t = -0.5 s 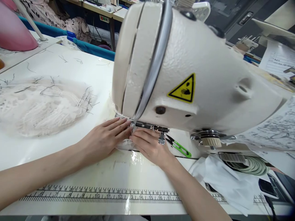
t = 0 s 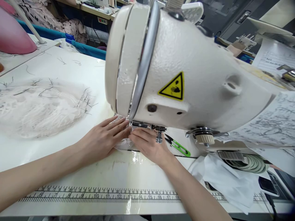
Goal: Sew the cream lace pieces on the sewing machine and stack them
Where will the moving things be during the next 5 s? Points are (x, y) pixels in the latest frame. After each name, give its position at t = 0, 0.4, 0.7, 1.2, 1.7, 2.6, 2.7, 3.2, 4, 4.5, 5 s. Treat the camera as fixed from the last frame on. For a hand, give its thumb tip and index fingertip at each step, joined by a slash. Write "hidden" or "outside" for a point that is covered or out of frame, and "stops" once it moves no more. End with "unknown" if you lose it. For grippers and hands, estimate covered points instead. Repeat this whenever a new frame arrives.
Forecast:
cream lace piece: (122, 132) (122, 132) (124, 130) (119, 129) (117, 120) (116, 115) (116, 115) (119, 113) (116, 116) (119, 121) (117, 121)
left hand: (117, 138)/(131, 129) (120, 140)/(131, 130) (120, 139)/(132, 129) (113, 135)/(128, 131) (114, 135)/(128, 129) (119, 139)/(128, 128) (120, 139)/(128, 128) (121, 137)/(129, 128) (119, 132)/(124, 132) (117, 136)/(118, 139) (120, 137)/(116, 143)
right hand: (140, 135)/(133, 137) (137, 136)/(132, 135) (136, 134)/(132, 134) (135, 135)/(126, 135) (133, 134)/(127, 136) (136, 134)/(130, 133) (137, 133)/(132, 132) (138, 131)/(131, 128) (136, 132)/(128, 131) (133, 141)/(128, 143) (121, 146)/(122, 144)

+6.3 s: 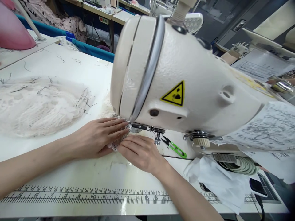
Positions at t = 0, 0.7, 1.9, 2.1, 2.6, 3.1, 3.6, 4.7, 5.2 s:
cream lace piece: (113, 117) (112, 115) (108, 113) (108, 113) (109, 113) (108, 111) (109, 108) (110, 106) (110, 106)
left hand: (117, 142)/(130, 132) (116, 141)/(129, 129) (120, 141)/(129, 135) (119, 139)/(126, 136) (118, 134)/(123, 132) (119, 137)/(127, 129) (120, 136)/(129, 129) (121, 134)/(127, 126) (121, 134)/(127, 126)
right hand: (124, 145)/(119, 149) (129, 142)/(125, 146) (134, 135)/(131, 136) (132, 137)/(127, 139) (127, 140)/(126, 136) (129, 138)/(130, 131) (132, 135)/(132, 125) (132, 134)/(133, 127) (129, 137)/(130, 128)

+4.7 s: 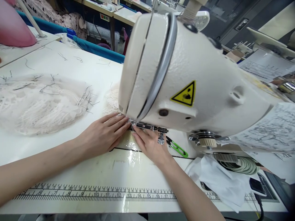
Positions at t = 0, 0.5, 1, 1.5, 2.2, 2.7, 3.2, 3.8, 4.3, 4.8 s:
cream lace piece: (44, 104) (44, 104) (44, 104) (44, 104) (45, 104) outside (62, 128) (120, 159) (118, 152) (119, 151)
left hand: (123, 133)/(129, 125) (123, 133)/(130, 125) (123, 133)/(130, 124) (124, 132)/(130, 124) (60, 102)/(61, 111) outside unknown
right hand: (135, 133)/(135, 126) (131, 136)/(132, 127) (129, 137)/(132, 126) (135, 134)/(135, 129) (139, 132)/(139, 128) (139, 131)/(140, 128) (141, 128)/(140, 127) (143, 133)/(133, 127) stops

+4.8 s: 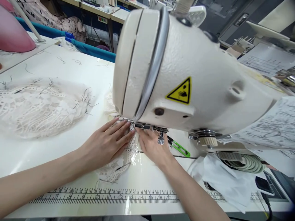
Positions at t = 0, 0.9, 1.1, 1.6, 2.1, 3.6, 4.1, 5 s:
cream lace piece: (119, 152) (117, 151) (117, 151) (118, 150) (120, 148) (120, 134) stops
green thread snips: (179, 147) (179, 147) (179, 147) (179, 147) (179, 147) (174, 144) (168, 135) (143, 124)
left hand: (128, 142)/(135, 131) (128, 142)/(135, 132) (128, 142)/(135, 132) (128, 140)/(135, 131) (130, 153)/(134, 142) (123, 147)/(130, 137) (123, 148)/(135, 136) (123, 148)/(134, 136)
right hand: (143, 136)/(136, 126) (145, 133)/(137, 125) (144, 134)/(136, 126) (145, 134)/(136, 128) (145, 136)/(135, 130) (175, 144)/(172, 136) (173, 144)/(166, 132) (150, 131)/(142, 123)

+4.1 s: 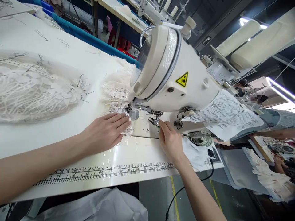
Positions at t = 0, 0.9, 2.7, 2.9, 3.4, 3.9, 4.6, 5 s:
cream lace piece: (121, 120) (121, 119) (127, 122) (125, 123) (124, 121) (123, 117) (121, 119) (121, 120)
green thread snips: (157, 123) (136, 113) hidden (165, 130) (160, 127) stops
left hand: (123, 132)/(132, 122) (123, 132)/(132, 122) (127, 137)/(131, 121) (127, 136)/(124, 121) (121, 132)/(123, 133) (126, 126)/(122, 134) (127, 135)/(123, 132) (125, 132)/(123, 132)
right hand: (162, 128)/(156, 120) (144, 118)/(136, 112) (145, 109)/(141, 113) (145, 117)/(138, 117) (134, 130)/(131, 125) (133, 130)/(128, 127) (134, 130)/(130, 131) (131, 133)/(129, 127)

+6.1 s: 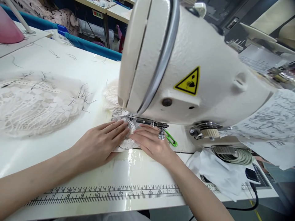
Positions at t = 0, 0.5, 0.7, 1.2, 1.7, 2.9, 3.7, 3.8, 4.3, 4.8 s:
cream lace piece: (124, 129) (125, 129) (125, 128) (121, 130) (121, 128) (121, 122) (120, 118) (120, 118) (119, 120) (120, 122)
left hand: (122, 146)/(131, 130) (124, 144)/(132, 130) (124, 145)/(133, 134) (117, 143)/(125, 131) (114, 138)/(125, 127) (122, 137)/(129, 126) (120, 132)/(126, 129) (120, 132)/(126, 129) (114, 132)/(130, 125) (110, 133)/(127, 126)
right hand: (136, 139)/(129, 138) (141, 135)/(133, 135) (141, 136)/(133, 135) (132, 138)/(126, 140) (133, 134)/(125, 135) (138, 130)/(131, 130) (134, 132)/(125, 132) (133, 132)/(126, 132) (127, 134)/(124, 138) (128, 134)/(122, 139)

